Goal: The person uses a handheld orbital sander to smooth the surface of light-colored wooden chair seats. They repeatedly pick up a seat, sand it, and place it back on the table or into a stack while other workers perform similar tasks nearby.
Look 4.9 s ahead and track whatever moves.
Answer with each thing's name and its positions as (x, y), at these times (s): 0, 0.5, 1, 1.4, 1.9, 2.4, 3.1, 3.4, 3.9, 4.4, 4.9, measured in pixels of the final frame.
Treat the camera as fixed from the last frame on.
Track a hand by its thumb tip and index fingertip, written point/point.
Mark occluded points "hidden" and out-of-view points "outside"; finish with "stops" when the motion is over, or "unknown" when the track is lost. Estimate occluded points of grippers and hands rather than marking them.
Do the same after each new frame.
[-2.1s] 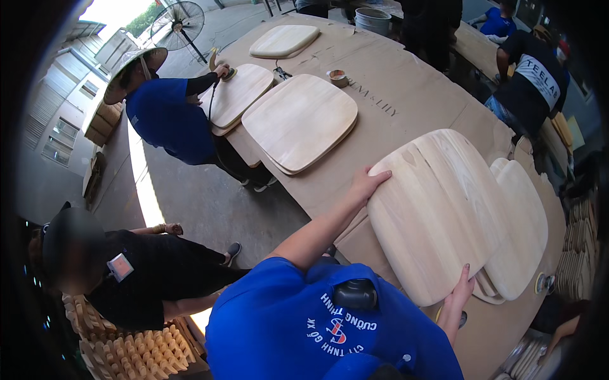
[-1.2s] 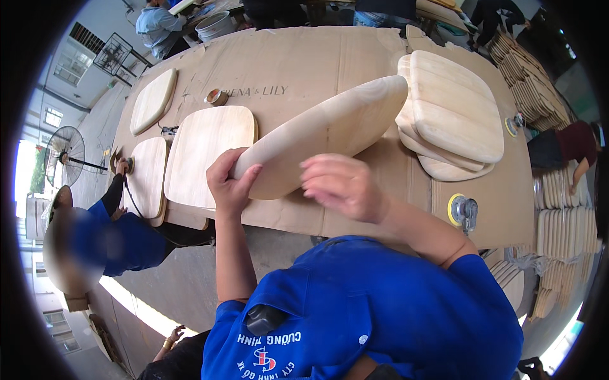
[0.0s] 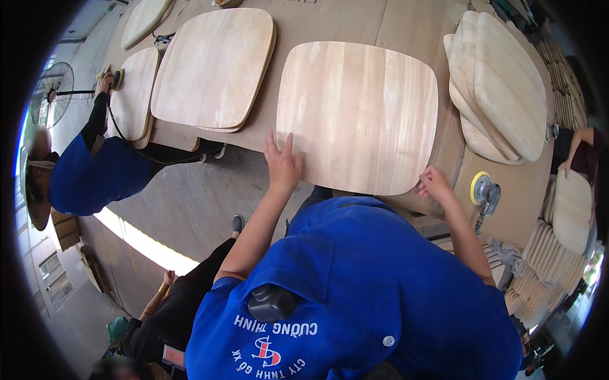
left hand: (299, 154)/(286, 136) (320, 108)/(297, 88) (340, 117)/(316, 98) (322, 66)/(295, 58) (359, 59)/(335, 44) (420, 109)/(419, 84) (429, 108)/(429, 86) (402, 83)/(394, 62) unknown
right hand: (418, 175)/(423, 168) (403, 172)/(427, 144) (404, 170)/(426, 140) (412, 160)/(429, 133) (406, 165)/(420, 139) (406, 163)/(420, 137) (403, 166)/(416, 139) (398, 170)/(414, 143) (400, 173)/(413, 141) (401, 170)/(414, 141) (417, 162)/(418, 143)

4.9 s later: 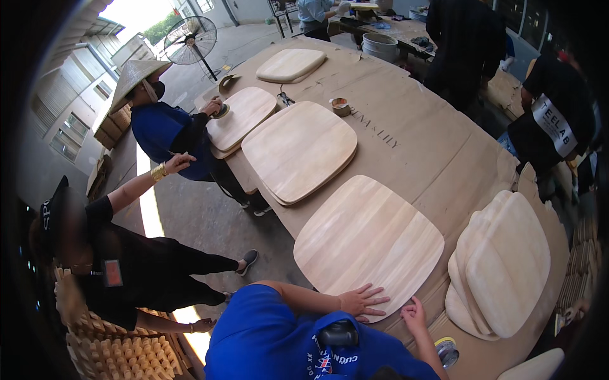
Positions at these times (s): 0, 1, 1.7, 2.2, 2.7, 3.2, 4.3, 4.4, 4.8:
gray orbital sander with yellow pad: (445, 351) (393, 306) (392, 252) (402, 251) (387, 260) (382, 264) (373, 262) (370, 274) (375, 312)
left hand: (366, 321)/(385, 313) (331, 248)/(332, 228) unknown
right hand: (402, 311)/(412, 296) (393, 322)/(402, 299) (395, 266)/(402, 243) (405, 260)/(411, 239) (390, 271)/(395, 250) (385, 275)/(389, 253) (378, 277)/(381, 255) (376, 286)/(379, 263) (382, 327)/(386, 305)

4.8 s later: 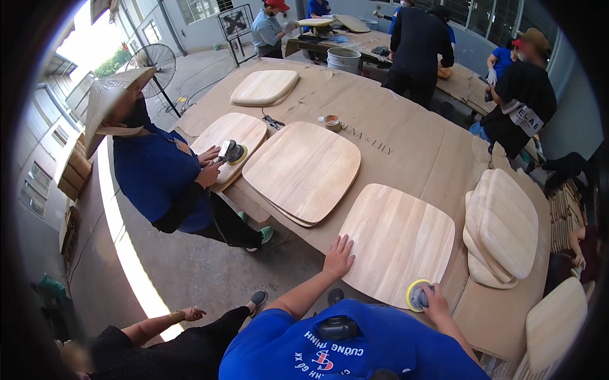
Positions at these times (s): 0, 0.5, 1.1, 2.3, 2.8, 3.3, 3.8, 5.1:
light wooden chair seat: (397, 243) (392, 244) (399, 240) (308, 166) stops
light wooden chair seat: (508, 223) (508, 223) (508, 223) (508, 223) (508, 223) (500, 226) (446, 245) (399, 221)
gray orbital sander with yellow pad: (421, 295) (482, 312) (490, 306) stops
left hand: (354, 257)/(352, 239) (349, 282)/(344, 286) (368, 257)/(368, 253) (271, 174)/(254, 167) (451, 226)/(449, 224) (466, 214)/(458, 200) (388, 230)/(386, 232) (373, 212)/(368, 191)
right hand: (427, 307)/(424, 288) (481, 325)/(494, 310) (481, 292)/(491, 280) (357, 211)/(357, 206) (498, 243)/(501, 236) (512, 264)/(518, 268) (466, 292)/(462, 291) (387, 301)/(385, 305)

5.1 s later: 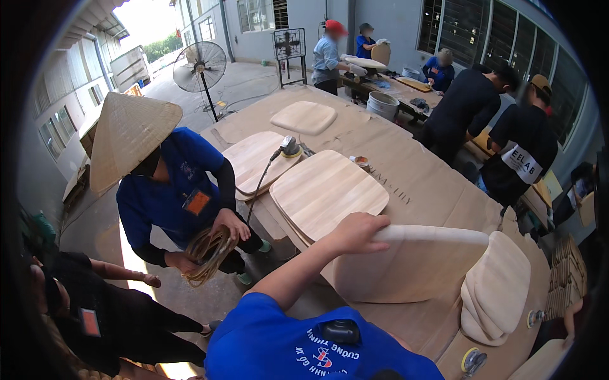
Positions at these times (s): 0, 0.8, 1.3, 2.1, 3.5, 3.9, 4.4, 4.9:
light wooden chair seat: (404, 261) (406, 303) (391, 293) (386, 294) stops
left hand: (385, 246)/(384, 227) (371, 287)/(378, 273) (345, 303)/(363, 301) (397, 347)/(413, 340) (431, 292)/(442, 283) (421, 271)/(428, 258) (372, 247)/(365, 232) (392, 269)/(377, 255)
right hand: (377, 334)/(373, 338) (468, 318)/(452, 318) (443, 320)/(437, 318) (476, 357)/(485, 351) (469, 358)/(481, 352) stops

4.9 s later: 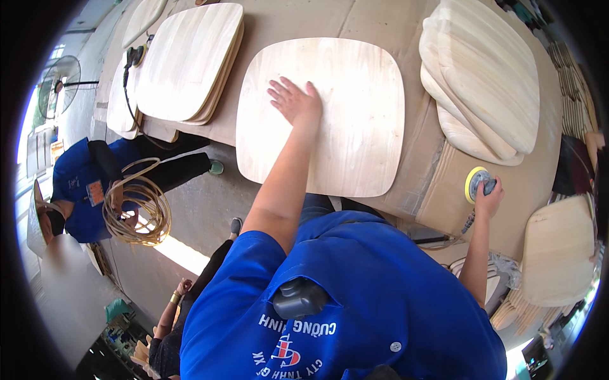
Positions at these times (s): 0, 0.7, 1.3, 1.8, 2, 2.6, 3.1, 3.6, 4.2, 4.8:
gray orbital sander with yellow pad: (480, 184) (481, 184) (481, 184) (482, 182) (483, 182) (483, 184) (360, 182) (253, 160) (270, 99) (257, 119)
left hand: (308, 85)/(279, 79) (316, 114)/(284, 106) (275, 141)/(250, 132) (311, 167)/(287, 151) (333, 174)/(313, 151) (391, 188)/(400, 165) (278, 170)/(275, 150) (250, 160)/(245, 151) unknown
right hand: (482, 182)/(497, 176) (484, 180)/(500, 174) (485, 179)/(500, 173) (483, 181)/(502, 175) (484, 181)/(502, 175) (483, 184)/(501, 171) (393, 194)/(364, 179) (284, 162)/(262, 156) (300, 96)/(283, 75) (290, 122)/(269, 104)

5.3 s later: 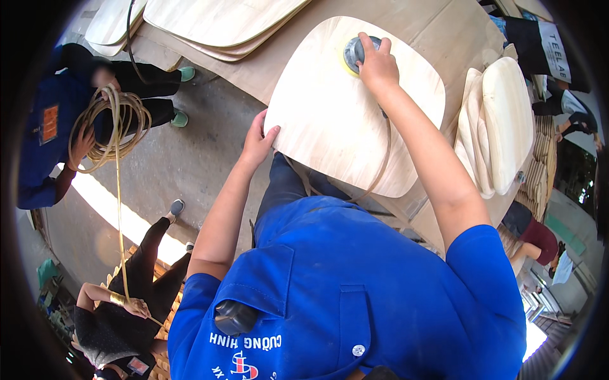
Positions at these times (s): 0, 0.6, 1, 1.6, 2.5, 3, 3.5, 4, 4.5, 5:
light wooden chair seat: (354, 105) (354, 105) (354, 105) (354, 105) (354, 105) (354, 105) (354, 105) (354, 105) (358, 96) (378, 101)
gray orbital sander with yellow pad: (362, 54) (359, 69) (332, 86) (358, 76) (374, 135) (402, 111) (411, 90) (407, 166) (444, 213) (459, 212)
left hand: (278, 126)/(270, 110) (277, 127)/(269, 110) (277, 126)/(270, 110) (276, 127)/(269, 112) (271, 124)/(264, 110) (271, 123)/(263, 110) (268, 122)/(261, 110) (254, 111)/(252, 101) (283, 124)/(286, 121) (326, 125)/(323, 110)
right hand: (359, 65)/(358, 38) (361, 79)/(357, 51) (336, 96)/(328, 69) (357, 87)/(352, 60) (377, 144)/(372, 118) (398, 118)/(400, 94) (404, 95)/(406, 72) (400, 166)/(393, 146) (437, 213)/(456, 207) (442, 163)/(434, 160)

